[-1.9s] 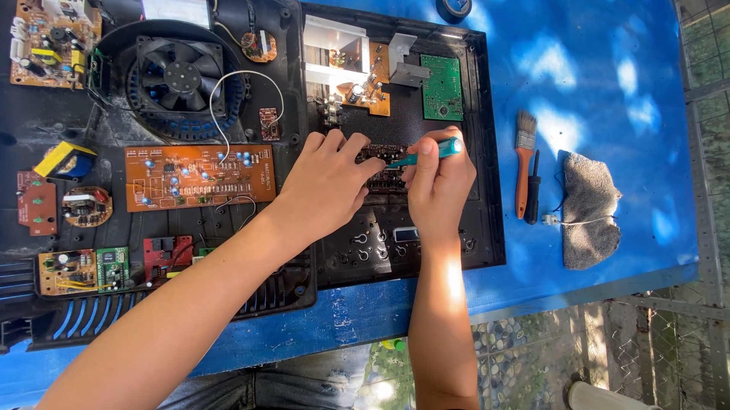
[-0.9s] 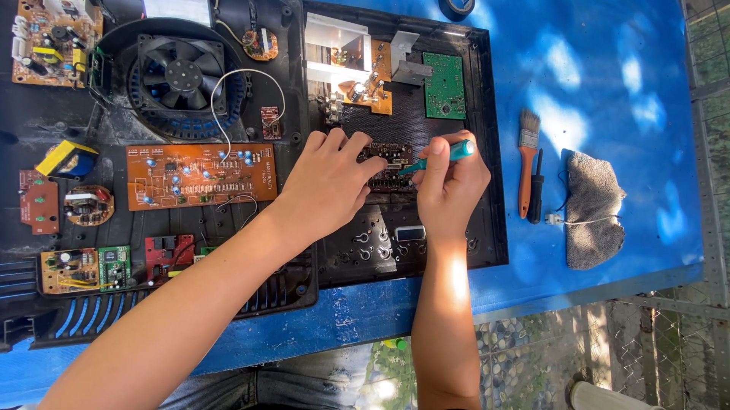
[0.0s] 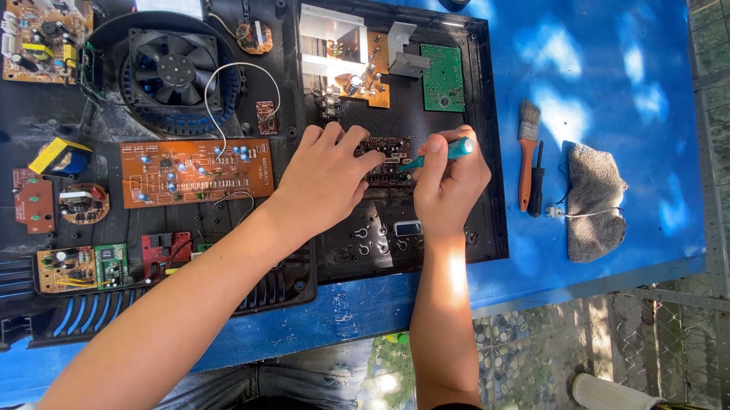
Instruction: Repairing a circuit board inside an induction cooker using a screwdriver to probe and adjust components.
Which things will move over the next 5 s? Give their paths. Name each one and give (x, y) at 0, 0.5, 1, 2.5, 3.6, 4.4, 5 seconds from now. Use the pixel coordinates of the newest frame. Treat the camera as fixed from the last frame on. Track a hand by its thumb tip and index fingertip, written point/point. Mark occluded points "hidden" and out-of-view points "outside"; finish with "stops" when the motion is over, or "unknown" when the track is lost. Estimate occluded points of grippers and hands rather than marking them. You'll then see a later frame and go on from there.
teal screwdriver: (433, 158) (437, 157) (437, 156) (426, 156) (426, 156) (474, 167) (407, 169)
left hand: (360, 185)/(374, 163) (360, 184)/(373, 162) (360, 184)/(373, 162) (360, 185)/(373, 162) (359, 184)/(374, 163) (359, 185)/(373, 164) (373, 177)/(378, 159)
right hand: (446, 137)/(428, 150) (452, 137)/(432, 150) (453, 137)/(431, 149) (440, 135)/(420, 151) (436, 135)/(420, 150) (474, 150)/(457, 148) (394, 168)/(391, 160)

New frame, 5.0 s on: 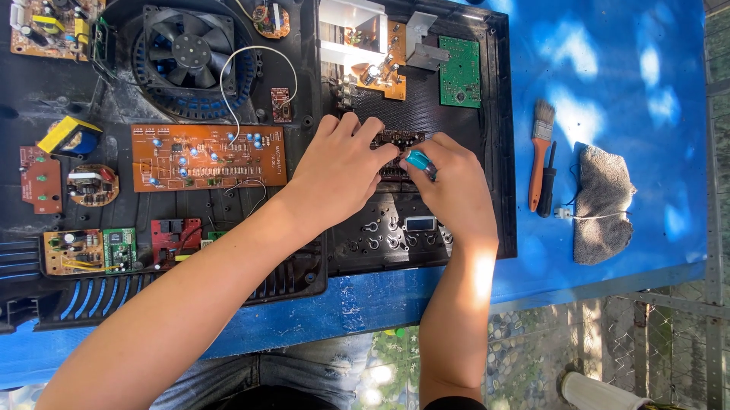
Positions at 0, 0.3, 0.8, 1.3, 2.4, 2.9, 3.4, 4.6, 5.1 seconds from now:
teal screwdriver: (423, 164) (417, 163) (434, 159) (469, 161) (537, 190) (530, 185) (504, 163) (415, 161) (424, 156)
left hand: (388, 171)/(394, 153) (391, 176)/(392, 148) (382, 178)/(386, 155) (373, 175)/(389, 154) (371, 178)/(399, 168) (374, 177)/(394, 170) (370, 175)/(394, 164) (369, 169)/(397, 147) (368, 167)/(396, 146)
right hand: (410, 163)/(407, 155) (411, 162)/(406, 155) (419, 153)/(414, 150) (445, 139)/(441, 139) (580, 170)/(555, 171) (573, 165)/(548, 166) (477, 132)/(471, 131) (406, 162)/(406, 157) (409, 156)/(411, 153)

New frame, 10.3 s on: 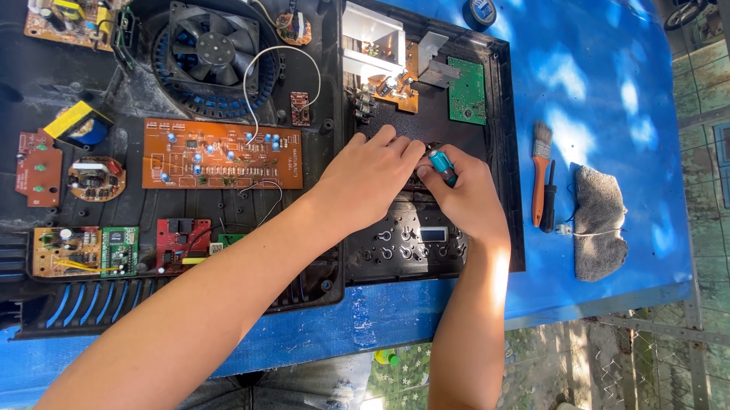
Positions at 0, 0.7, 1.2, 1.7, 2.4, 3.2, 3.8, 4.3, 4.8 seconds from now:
teal screwdriver: (444, 166) (442, 167) (439, 164) (431, 166) (432, 166) (431, 170) (444, 167) (498, 262) (498, 255)
right hand: (425, 165)/(423, 172) (423, 169)/(425, 167) (425, 173)/(426, 167) (431, 176)/(424, 159) (427, 174)/(422, 162) (429, 179)/(425, 166) (431, 159)/(425, 157) (530, 252)/(510, 246) (515, 236)/(497, 235)

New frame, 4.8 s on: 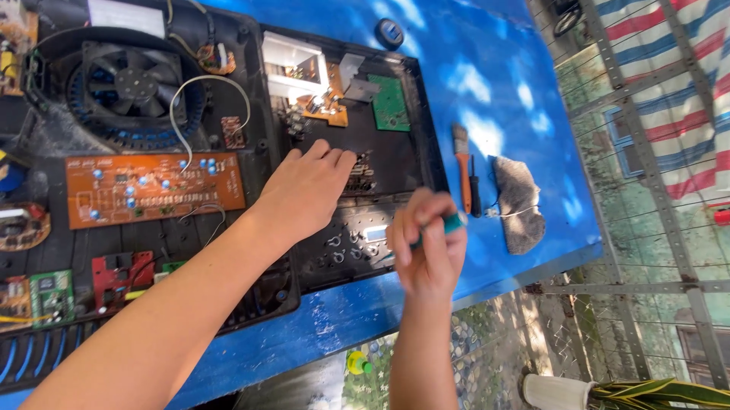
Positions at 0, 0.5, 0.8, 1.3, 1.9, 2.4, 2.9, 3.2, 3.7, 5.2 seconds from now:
teal screwdriver: (427, 237) (380, 167) (374, 171) (369, 170) (365, 171) (365, 171) (366, 172) (365, 170) (362, 172) (372, 158)
right hand: (437, 219)/(423, 220) (361, 169)/(357, 167) (362, 176)/(358, 169) (365, 179)/(358, 167) (368, 181)/(359, 168) (365, 181)/(357, 168) (365, 178)/(358, 169) (367, 178)/(359, 168) (364, 179)/(356, 168) (358, 177)/(371, 176)

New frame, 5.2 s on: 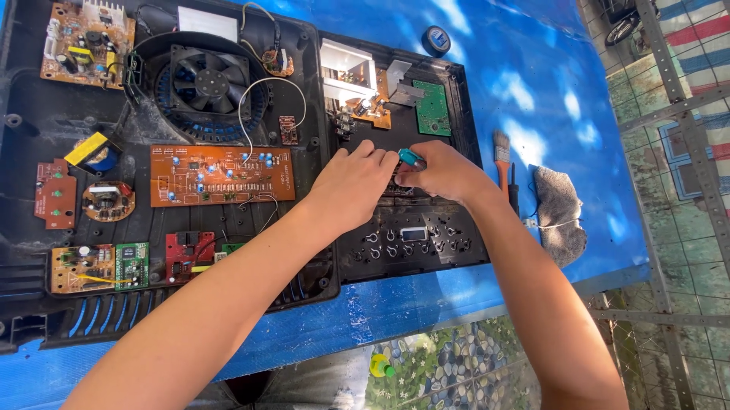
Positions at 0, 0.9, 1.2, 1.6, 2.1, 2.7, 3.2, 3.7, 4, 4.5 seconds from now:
teal screwdriver: (412, 159) (409, 159) (405, 158) (405, 159) (411, 164) (412, 167) (410, 159) (409, 158) (409, 159) (454, 135)
right hand: (397, 178)/(410, 178) (396, 173)/(403, 174) (391, 177)/(404, 160) (393, 173)/(405, 180) (401, 173)/(404, 180) (400, 177)/(401, 180) (402, 180)/(405, 176) (405, 181)/(407, 176) (402, 182)/(405, 177) (429, 141)/(434, 146)

